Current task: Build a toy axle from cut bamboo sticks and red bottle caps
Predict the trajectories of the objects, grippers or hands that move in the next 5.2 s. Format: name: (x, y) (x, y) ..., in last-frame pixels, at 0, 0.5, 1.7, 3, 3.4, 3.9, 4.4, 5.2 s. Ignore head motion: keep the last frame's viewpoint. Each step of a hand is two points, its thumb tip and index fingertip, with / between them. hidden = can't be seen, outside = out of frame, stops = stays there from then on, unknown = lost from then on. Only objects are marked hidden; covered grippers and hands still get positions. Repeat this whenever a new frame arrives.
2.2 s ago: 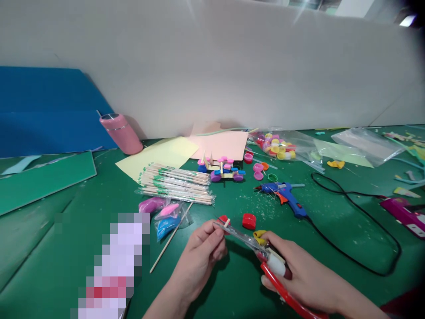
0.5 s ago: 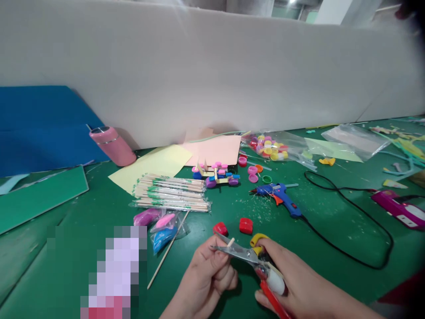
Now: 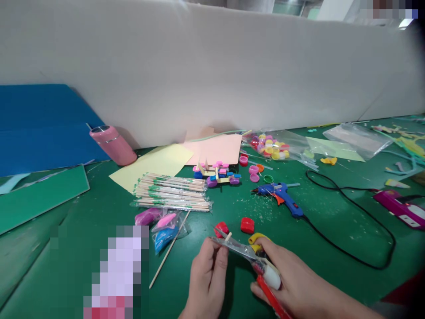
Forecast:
scissors with red and yellow handles: (265, 269) (268, 276) (270, 272) (270, 270) (268, 267) (267, 249) (273, 264) (272, 272)
left hand: (228, 248)/(231, 256) (228, 249)/(228, 263) (227, 247)/(227, 257) (228, 246)/(228, 258) (226, 244)/(224, 257) (223, 236)/(226, 249) (224, 242)/(228, 246) (226, 248)/(228, 257)
right hand: (258, 282)/(257, 264) (260, 285)/(261, 275) (260, 286)/(266, 272) (258, 286)/(266, 269) (258, 288)/(262, 263) (257, 264)/(267, 255) (263, 282)/(271, 261) (262, 297)/(268, 267)

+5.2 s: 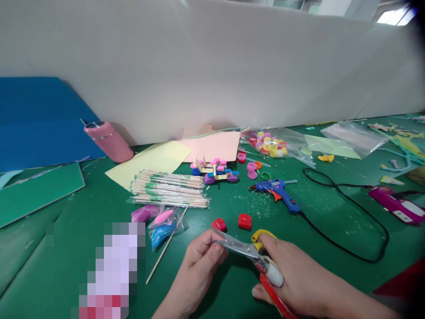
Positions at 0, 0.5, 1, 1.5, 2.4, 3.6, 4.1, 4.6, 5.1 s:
scissors with red and yellow handles: (268, 267) (267, 261) (267, 268) (275, 233) (291, 229) stops
short bamboo stick piece: (221, 244) (219, 238) (220, 243) (219, 235) (227, 236) (244, 224) (252, 207) (240, 218) (239, 222)
long bamboo stick: (167, 245) (167, 245) (167, 245) (167, 245) (167, 245) (224, 250) (236, 236) (232, 259) (234, 259)
left hand: (222, 243)/(225, 252) (222, 238)/(224, 250) (221, 242)/(224, 253) (218, 231)/(226, 236) (224, 236)/(231, 249) (216, 280)/(212, 293) (233, 258)/(230, 266) (238, 223)/(245, 231) (238, 228)/(243, 236)
right hand: (258, 291)/(265, 262) (254, 279)/(264, 262) (257, 289)/(263, 263) (270, 242)/(274, 233) (233, 229)/(224, 231) (246, 209)/(239, 209) (255, 194)/(249, 195) (239, 206)/(235, 210) (237, 215)/(235, 217)

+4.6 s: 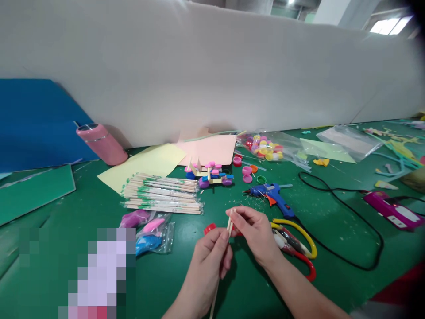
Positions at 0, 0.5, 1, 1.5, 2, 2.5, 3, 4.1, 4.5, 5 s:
short bamboo stick piece: (231, 225) (230, 228) (229, 228) (229, 230) (231, 231) (233, 232) (233, 231) (232, 231) (237, 231) (233, 259)
long bamboo stick: (220, 270) (222, 269) (221, 270) (221, 272) (223, 274) (225, 274) (224, 275) (223, 276) (202, 260) (202, 258)
left hand: (229, 230)/(237, 239) (229, 236)/(235, 244) (230, 236)/(235, 248) (229, 236)/(236, 246) (231, 238)/(239, 245) (229, 238)/(240, 248) (233, 241)/(240, 247) (232, 239)/(238, 250) (207, 222)/(215, 228) (207, 221)/(216, 227)
right hand: (230, 213)/(226, 216) (228, 222)/(226, 224) (227, 223)/(227, 226) (227, 221)/(229, 230) (229, 219)/(232, 232) (230, 214)/(235, 229) (232, 213)/(233, 225) (230, 213)/(232, 225) (235, 221)/(237, 231) (238, 241)/(236, 238)

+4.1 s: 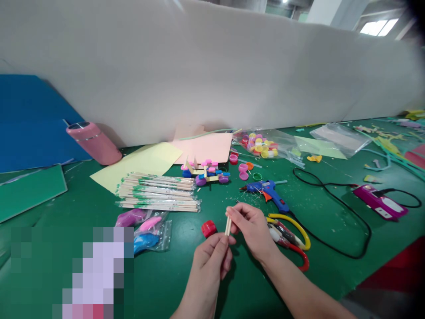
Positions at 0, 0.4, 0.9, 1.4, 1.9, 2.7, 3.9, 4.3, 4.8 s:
scissors with red and yellow handles: (279, 230) (279, 230) (279, 230) (274, 230) (273, 234) (260, 261) (260, 266) (260, 265) (262, 270)
short bamboo stick piece: (229, 225) (234, 225) (230, 253) stops
long bamboo stick: (220, 268) (200, 253) (200, 251) (201, 245) (204, 241) (207, 245) (210, 246) (208, 246) (209, 255)
left hand: (229, 234)/(235, 244) (204, 218)/(212, 224) (204, 217)/(213, 223) (204, 218)/(212, 223) (207, 220)/(218, 226) (217, 243)/(227, 251) (219, 240)/(225, 250) (221, 237)/(222, 245) (220, 245)/(217, 256)
right hand: (227, 209)/(228, 221) (231, 216)/(234, 226) (235, 236)/(233, 234) (287, 244)/(279, 223) (278, 244)/(274, 222) (261, 285)/(253, 228) (258, 266)/(252, 251) (258, 266)/(257, 259) (258, 269)/(255, 259)

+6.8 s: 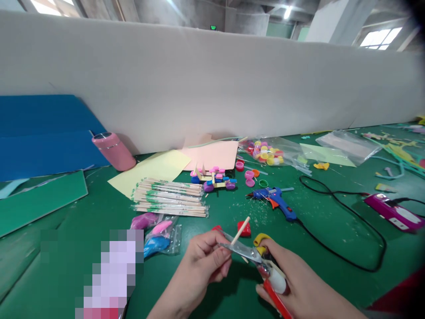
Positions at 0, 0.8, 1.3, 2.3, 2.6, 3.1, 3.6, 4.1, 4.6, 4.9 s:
scissors with red and yellow handles: (270, 274) (269, 269) (271, 274) (274, 272) (279, 268) (281, 262) (291, 238) (295, 240) stops
long bamboo stick: (224, 255) (222, 250) (223, 255) (227, 260) (228, 263) (227, 263) (213, 239) (209, 247) (203, 251) (206, 253)
left hand: (232, 246)/(230, 256) (234, 241)/(232, 252) (233, 244)/(231, 255) (232, 256)/(232, 262) (232, 257)/(234, 263) (224, 251)/(226, 260) (224, 233)/(226, 238) (230, 244)/(235, 244) (227, 241)/(232, 237) (226, 243)/(232, 238)
right hand: (264, 284)/(265, 269) (262, 275)/(265, 266) (261, 283)/(266, 270) (267, 289)/(264, 256) (271, 287)/(266, 243) (279, 272)/(270, 236) (297, 248)/(298, 228) (248, 242)/(237, 232) (239, 239)/(231, 240) (237, 238)/(231, 245)

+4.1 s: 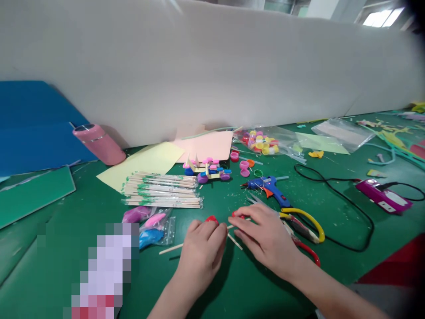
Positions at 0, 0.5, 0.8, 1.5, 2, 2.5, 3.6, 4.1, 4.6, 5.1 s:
scissors with red and yellow handles: (290, 226) (290, 226) (290, 226) (290, 226) (290, 226) (290, 226) (286, 230) (266, 250) (263, 255) (263, 255)
long bamboo stick: (201, 238) (195, 242) (198, 244) (192, 244) (173, 244) stops
short bamboo stick piece: hidden hidden hidden (238, 220) (238, 225) (227, 227) (217, 225) (217, 225) (216, 228) (216, 229)
left hand: (223, 234)/(228, 234) (220, 231)/(225, 227) (219, 233)/(225, 228) (216, 227)/(221, 219) (202, 217)/(206, 214) (230, 231)/(238, 237) (219, 223)/(227, 228) (219, 226)/(226, 229) (221, 229)/(229, 232) (221, 231)/(231, 232)
right hand: (240, 231)/(230, 222) (231, 228)/(223, 230) (229, 228)/(223, 235) (239, 211)/(230, 220) (234, 216)/(229, 220) (232, 225)/(223, 221) (299, 248)/(289, 223) (268, 278)/(260, 232) (267, 283)/(257, 236) (267, 285)/(257, 234)

